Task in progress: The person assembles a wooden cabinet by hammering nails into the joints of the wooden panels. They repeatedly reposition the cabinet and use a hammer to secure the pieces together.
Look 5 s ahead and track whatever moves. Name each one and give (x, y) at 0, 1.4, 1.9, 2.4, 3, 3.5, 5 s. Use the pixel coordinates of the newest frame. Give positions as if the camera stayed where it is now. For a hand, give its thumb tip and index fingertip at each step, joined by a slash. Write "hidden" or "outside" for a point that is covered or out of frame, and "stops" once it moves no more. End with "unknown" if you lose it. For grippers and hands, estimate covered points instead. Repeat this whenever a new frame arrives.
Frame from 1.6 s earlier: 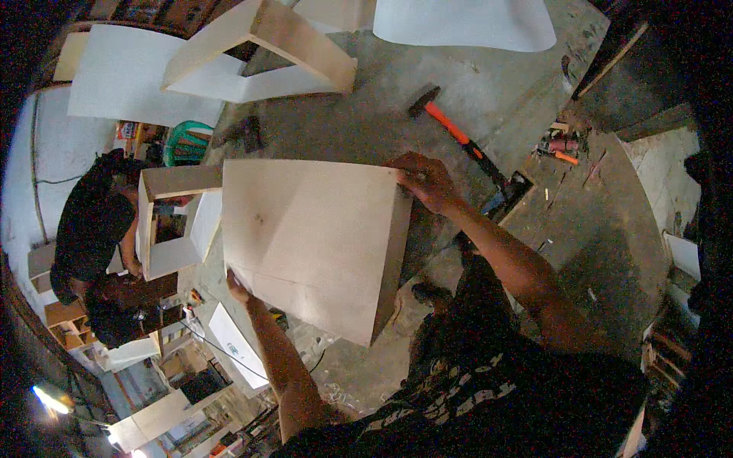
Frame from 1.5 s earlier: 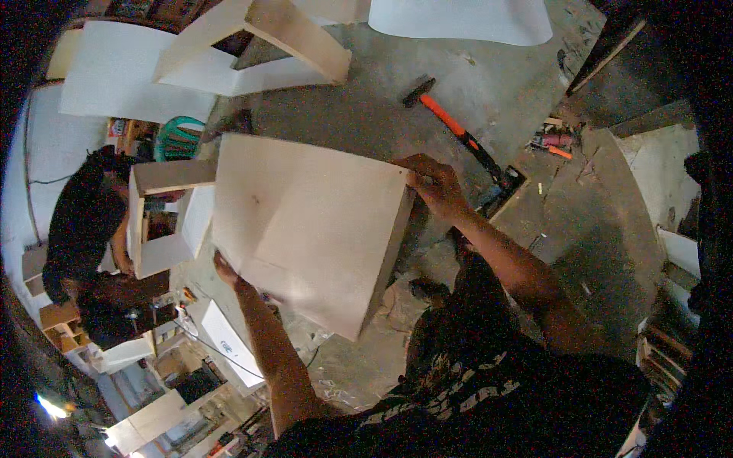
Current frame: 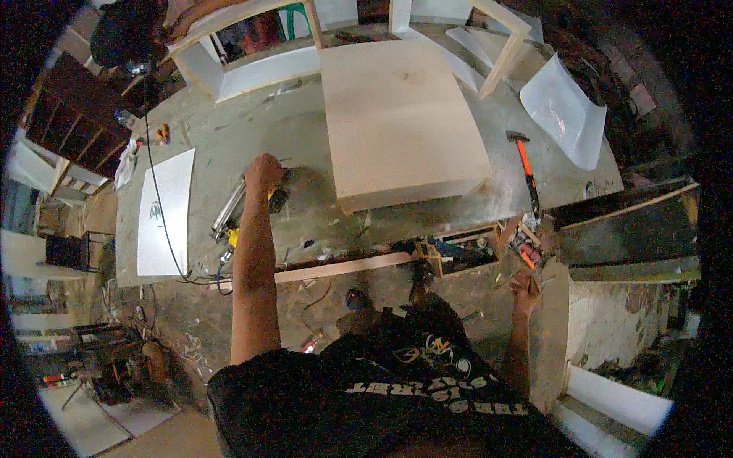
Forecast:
orange-handled hammer: (526, 166) (513, 226) (486, 268) (514, 244) (472, 255) (481, 218) (485, 206)
left hand: (278, 171)/(275, 170) (360, 261)/(365, 268) (451, 300)/(458, 296) (465, 271)/(467, 269) (443, 161)/(444, 159) (452, 169)/(458, 168) (405, 198)/(410, 211)
right hand: (528, 276)/(523, 272) (473, 260)/(471, 265) (456, 296)/(458, 302) (475, 267)/(470, 274) (434, 275)/(433, 268) (453, 258)/(481, 234) (479, 253)/(497, 221)

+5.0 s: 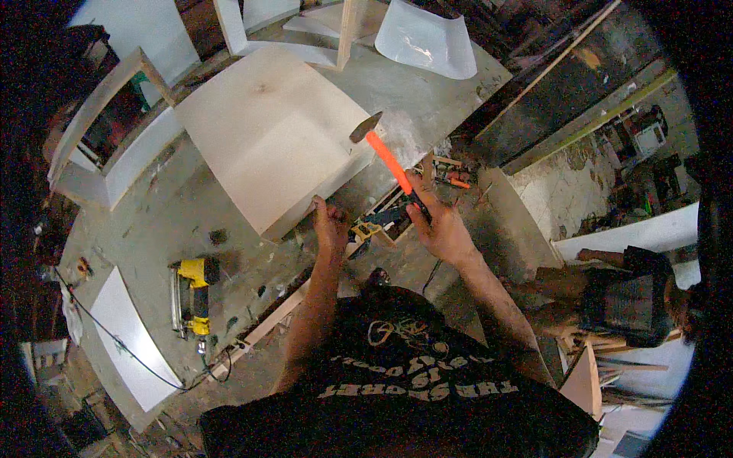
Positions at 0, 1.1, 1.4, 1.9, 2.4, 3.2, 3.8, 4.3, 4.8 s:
closed plywood cabinet box: (275, 143) (277, 143) (276, 141) (275, 143) (275, 140) (272, 134) (284, 136) (300, 124) (306, 119)
orange-handled hammer: (393, 166) (391, 158) (393, 147) (384, 155) (395, 142) (389, 150) (476, 225) (452, 214) (442, 220)
left hand: (318, 198)/(330, 207) (314, 196)/(322, 203) (321, 195)/(325, 202) (317, 198)/(320, 199) (329, 195)/(329, 202) (313, 201)/(312, 199) (369, 219)/(360, 211) (340, 160)/(340, 140) (340, 153)/(343, 131)
right hand: (412, 208)/(411, 171) (413, 201)/(409, 164) (418, 196)/(417, 159) (412, 194)/(404, 153) (420, 186)/(414, 147) (418, 189)/(405, 151) (470, 254)/(474, 239) (456, 241)/(456, 224) (446, 247)/(449, 229)

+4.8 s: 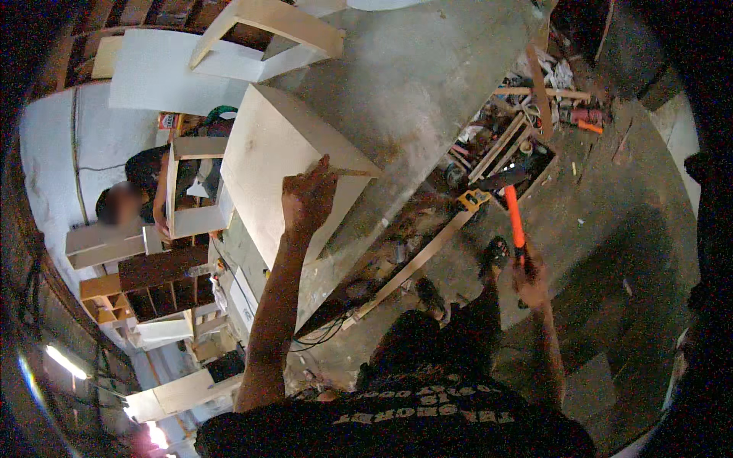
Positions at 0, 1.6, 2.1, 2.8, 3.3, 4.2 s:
closed plywood cabinet box: (286, 164) (259, 201) (259, 201) (281, 180) (282, 189) (271, 204)
orange-handled hammer: (515, 220) (309, 247) (296, 242) (299, 231) (374, 184) (376, 230)
left hand: (333, 181)/(324, 160) (303, 236)/(280, 224) (303, 231)/(284, 217) (322, 237)/(343, 216) (328, 223)/(338, 219) (315, 244)/(331, 229)
right hand: (514, 261)/(523, 234) (349, 270)/(316, 240) (336, 267)/(302, 237) (336, 255)/(306, 225) (409, 231)/(405, 193) (399, 269)/(395, 236)

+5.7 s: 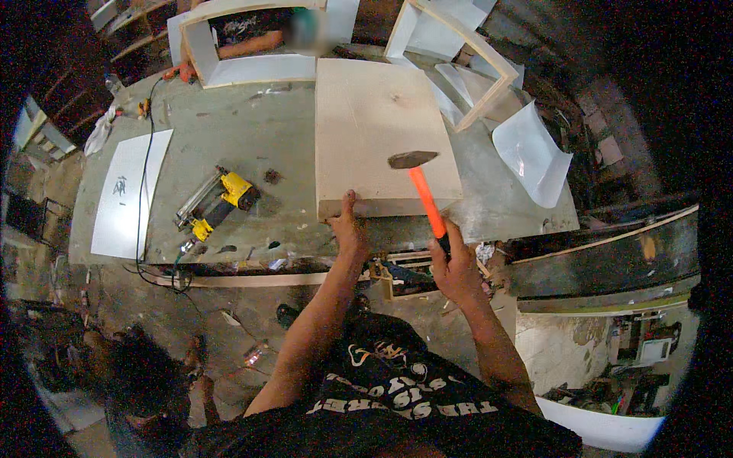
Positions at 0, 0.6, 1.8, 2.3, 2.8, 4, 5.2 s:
closed plywood cabinet box: (384, 140) (382, 136) (376, 131) (372, 132) (373, 131) (379, 134) (369, 135)
orange-handled hammer: (428, 204) (431, 196) (431, 225) (431, 238) (429, 247) (414, 270) (415, 264)
right hand: (429, 245)/(438, 219) (431, 236)/(437, 217) (432, 258)/(438, 245) (431, 271)/(439, 259) (428, 278)/(438, 266) (413, 297)/(421, 283) (417, 290)/(423, 279)

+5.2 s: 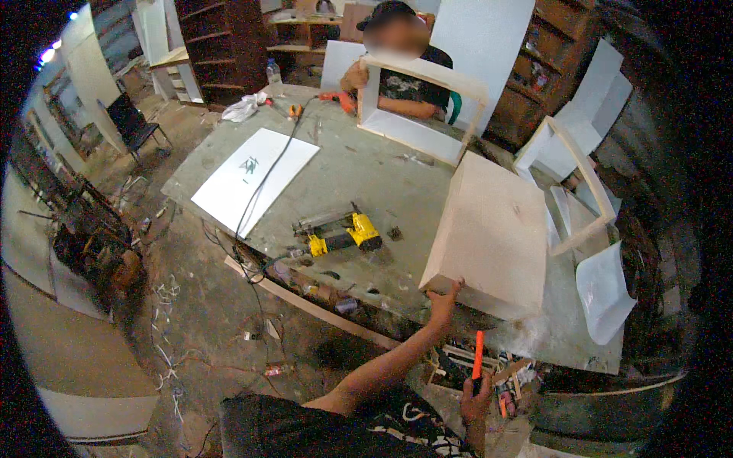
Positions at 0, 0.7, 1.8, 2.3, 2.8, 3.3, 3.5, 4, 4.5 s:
orange-handled hammer: (478, 357) (474, 356) (475, 354) (475, 351) (412, 309) (355, 319) (359, 332) (500, 325) (475, 314)
left hand: (460, 281)/(436, 281) (460, 281)/(439, 284) (462, 284)/(437, 280) (464, 285)/(442, 279) (378, 273)/(375, 269) (324, 288)/(330, 287) (332, 301)/(339, 299) (422, 299)/(431, 304) (363, 315)/(367, 316)
right hand: (469, 379)/(477, 373) (462, 380)/(476, 370) (464, 377)/(474, 365) (467, 373)/(474, 364) (412, 330)/(420, 315) (364, 342)/(369, 327) (368, 349)/(373, 335) (483, 353)/(493, 343) (453, 335)/(463, 330)

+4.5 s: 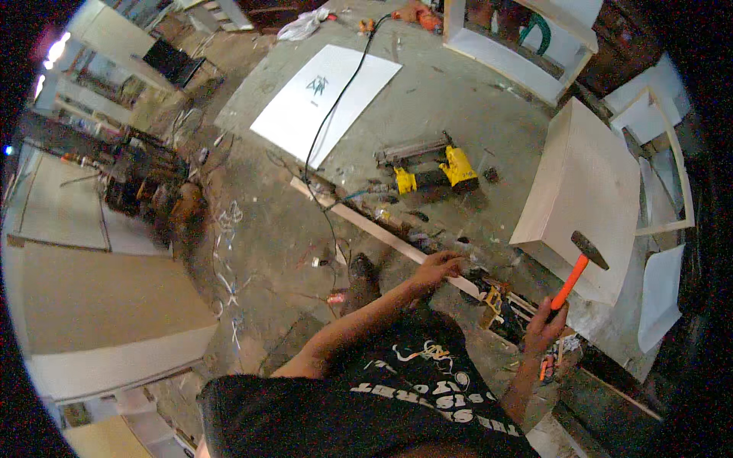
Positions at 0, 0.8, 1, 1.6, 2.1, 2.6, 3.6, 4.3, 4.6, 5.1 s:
orange-handled hammer: (569, 284) (372, 143) (356, 102) (373, 83) (292, 104) (306, 103) (297, 34) (275, 68) (274, 192) (283, 323)
left hand: (456, 260)/(458, 259) (286, 259)/(289, 257) (277, 206)/(277, 207) (285, 122)/(283, 125) (254, 122)/(249, 125) (273, 77)/(277, 74) (293, 84)/(296, 82) (294, 78)/(296, 79) (293, 73)/(295, 71) (293, 156)/(295, 153)
right hand: (546, 302)/(553, 297) (358, 161)/(363, 165) (339, 120)/(343, 127) (349, 96)/(350, 100) (274, 110)/(277, 117) (285, 110)/(290, 116) (281, 42)/(289, 47) (259, 75)/(267, 78) (261, 180)/(265, 184) (275, 308)/(277, 309)

